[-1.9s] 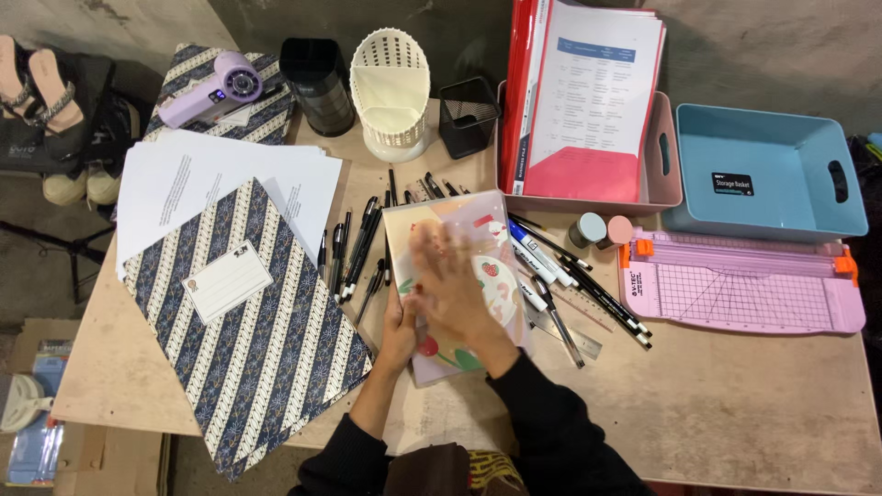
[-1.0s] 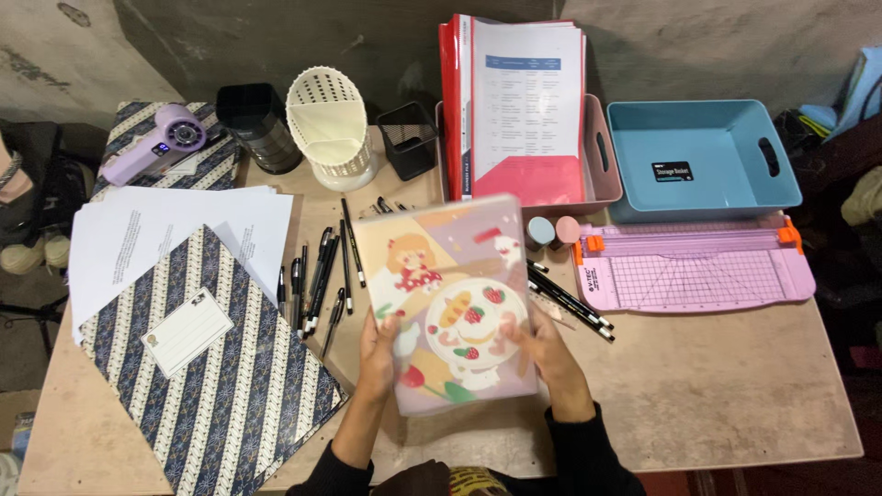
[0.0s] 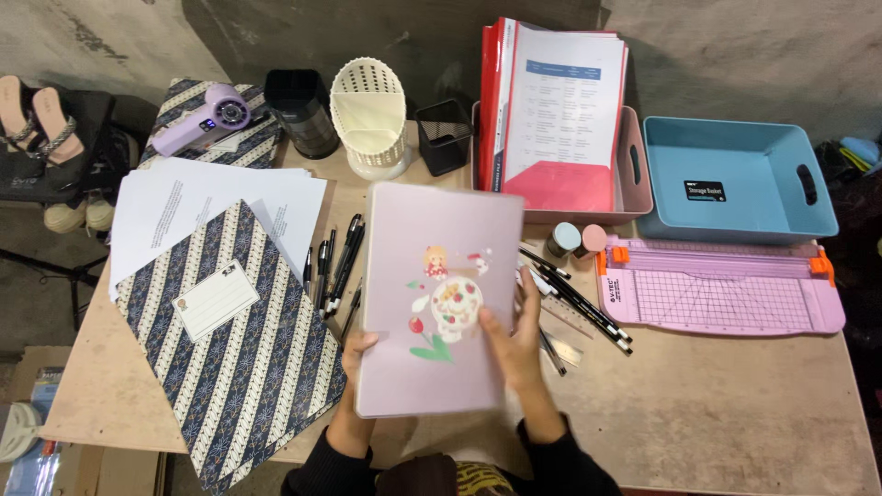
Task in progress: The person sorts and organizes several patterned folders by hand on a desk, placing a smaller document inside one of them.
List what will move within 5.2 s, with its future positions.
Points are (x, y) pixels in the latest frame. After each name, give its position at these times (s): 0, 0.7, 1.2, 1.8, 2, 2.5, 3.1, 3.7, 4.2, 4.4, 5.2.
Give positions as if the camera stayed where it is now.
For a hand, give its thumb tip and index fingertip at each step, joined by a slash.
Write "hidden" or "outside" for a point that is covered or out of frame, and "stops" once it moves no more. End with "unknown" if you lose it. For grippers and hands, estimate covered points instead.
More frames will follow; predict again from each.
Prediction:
pink cartoon-cover notebook: (438, 299) (457, 288) (464, 296) (472, 293) (471, 293) (458, 289) (446, 292) (451, 304) (442, 310) (454, 304) (427, 319)
left hand: (378, 331)/(406, 318) (512, 372)/(507, 316) (439, 306)/(421, 263) (436, 312)/(434, 271) (423, 294)/(403, 250) (484, 336)/(484, 290) (507, 343)/(503, 294) (442, 275)/(421, 232) (464, 280)/(449, 229) (407, 248)/(371, 210) (484, 333)/(500, 304)
right hand: (483, 312)/(512, 271) (502, 301)/(492, 296) (504, 301)/(494, 285) (529, 294)/(501, 276) (527, 292)/(501, 276) (520, 294)/(493, 279) (513, 300)/(489, 284) (506, 301)/(477, 288) (499, 307)/(467, 298) (508, 310)/(483, 299) (475, 351)/(476, 330)

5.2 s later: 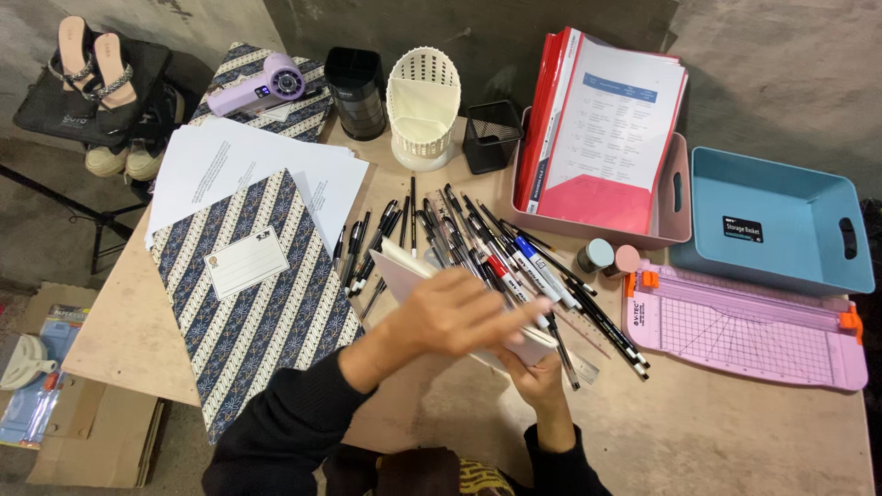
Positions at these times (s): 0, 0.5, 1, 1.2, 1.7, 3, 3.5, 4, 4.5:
pink cartoon-cover notebook: (455, 310) (502, 310) (503, 291) (536, 273) (503, 272) (483, 292) (480, 290) (485, 297) (495, 289)
left hand: (522, 327)/(544, 300) (410, 233)/(413, 228) (421, 276)/(438, 280) (425, 299)/(437, 305) (492, 404)/(507, 375) (410, 337)/(413, 311) (467, 348)/(480, 353) (413, 317)/(424, 295) (449, 349)/(473, 348)
right hand: (498, 350)/(502, 328) (529, 348)/(536, 326) (531, 320)/(535, 294) (564, 302)/(574, 271) (543, 284)/(525, 270) (523, 312)/(508, 285) (519, 316)/(505, 290) (524, 318)/(511, 289) (526, 318)/(517, 288)

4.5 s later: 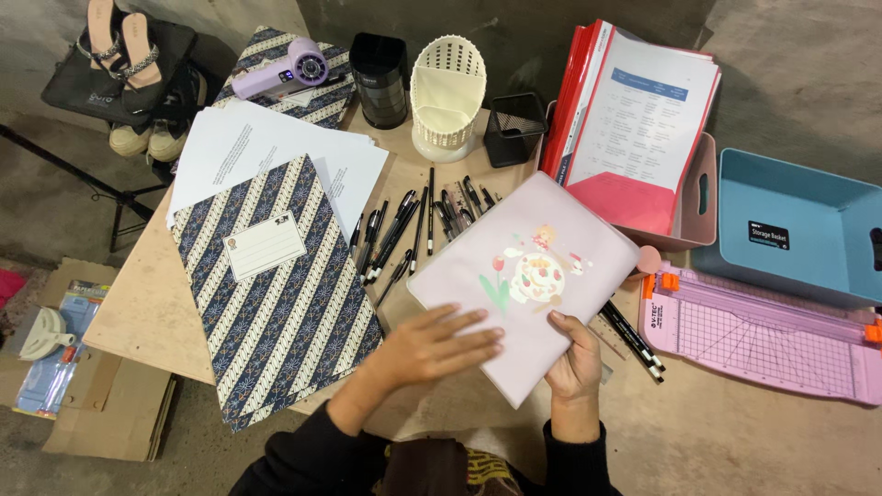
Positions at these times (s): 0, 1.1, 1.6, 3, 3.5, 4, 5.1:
pink cartoon-cover notebook: (524, 285) (474, 263) (489, 279) (494, 284) (500, 298) (485, 310) (513, 315)
left hand: (478, 345)/(504, 345) (439, 342)/(452, 305) (435, 339)/(453, 316) (438, 347)/(461, 316) (444, 356)/(465, 325) (421, 366)/(444, 328) (455, 295)/(473, 301)
right hand: (556, 316)/(546, 284) (492, 306)/(516, 264) (494, 310)/(536, 275) (484, 305)/(519, 254) (467, 308)/(497, 255) (510, 270)/(549, 228) (440, 292)/(478, 233)

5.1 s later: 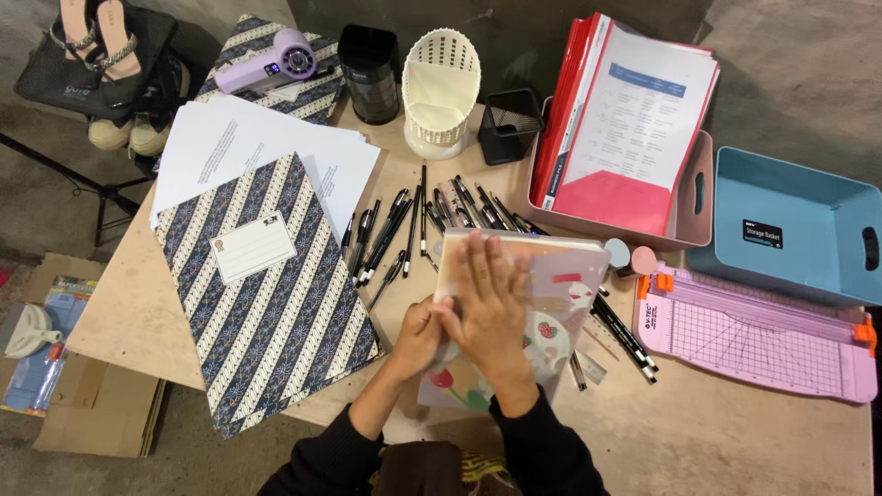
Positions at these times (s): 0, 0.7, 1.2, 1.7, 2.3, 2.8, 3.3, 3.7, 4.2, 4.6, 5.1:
pink cartoon-cover notebook: (507, 324) (480, 314) (483, 317) (493, 316) (485, 332) (466, 295) (484, 303) (470, 300) (462, 282) (533, 264) (649, 116)
left hand: (448, 304)/(467, 309) (423, 296)/(438, 294) (428, 308)/(443, 313) (436, 306)/(446, 311) (433, 325)/(435, 335) (391, 299)/(404, 306) (413, 311)/(419, 287) (403, 309)/(404, 288) (418, 305)/(402, 280) (487, 283)/(475, 244) (595, 141)/(610, 92)
right hand: (433, 304)/(472, 244) (501, 279)/(549, 233) (435, 308)/(463, 250) (548, 285)/(583, 246) (531, 272)/(551, 274) (550, 320)/(551, 305) (499, 337)/(502, 331) (490, 333)/(489, 320) (487, 336)/(490, 323) (572, 320)/(582, 290) (681, 163)/(689, 152)

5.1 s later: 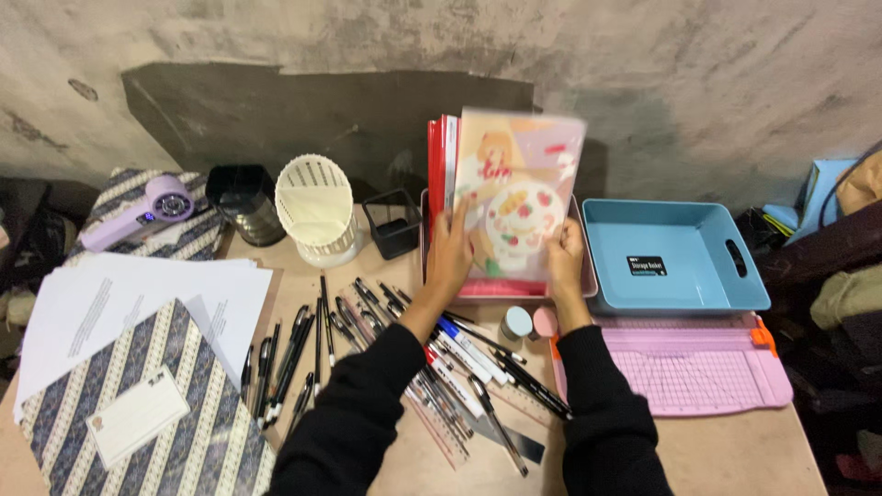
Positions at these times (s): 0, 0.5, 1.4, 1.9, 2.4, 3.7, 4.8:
pink cartoon-cover notebook: (514, 197) (503, 220) (484, 230) stops
striped batik folder with blank label: (154, 431) (154, 431) (154, 431) (154, 431) (154, 431) (172, 469) (362, 358)
left hand: (467, 232)/(464, 192) (469, 247)/(465, 223) (395, 340)/(403, 318) (224, 441)/(226, 418) (126, 468)/(108, 443) outside (286, 408)/(258, 369)
right hand: (550, 233)/(554, 222) (543, 247)/(551, 232) (590, 315)/(609, 258) unknown

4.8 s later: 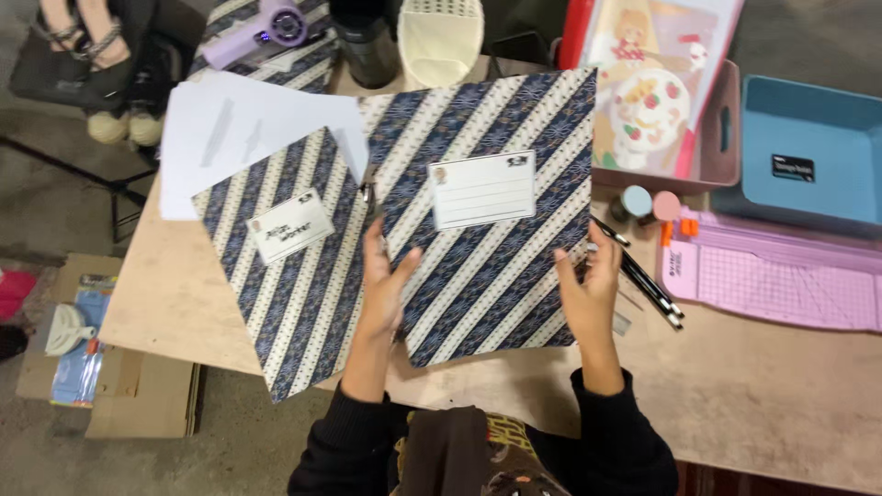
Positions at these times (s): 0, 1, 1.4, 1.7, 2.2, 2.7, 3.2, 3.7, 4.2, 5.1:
striped batik folder with blank label: (482, 223) (529, 246) (525, 252) (532, 276) (526, 289) (532, 288) (527, 282) (527, 284) stops
left hand: (421, 253)/(390, 216) (482, 248)/(470, 214) (465, 252)/(449, 218) (441, 243)/(442, 222) (435, 241)/(448, 231) (444, 240)/(456, 230) (440, 241)/(446, 226) (442, 241)/(450, 226) stops
right hand: (557, 255)/(586, 225) (555, 317)/(587, 267) (563, 282)/(601, 242) (443, 236)/(465, 185) (465, 224)/(493, 173) (470, 214)/(506, 161) (503, 202)/(531, 154) (555, 198)/(588, 156) (446, 241)/(458, 192) (462, 253)/(470, 208)

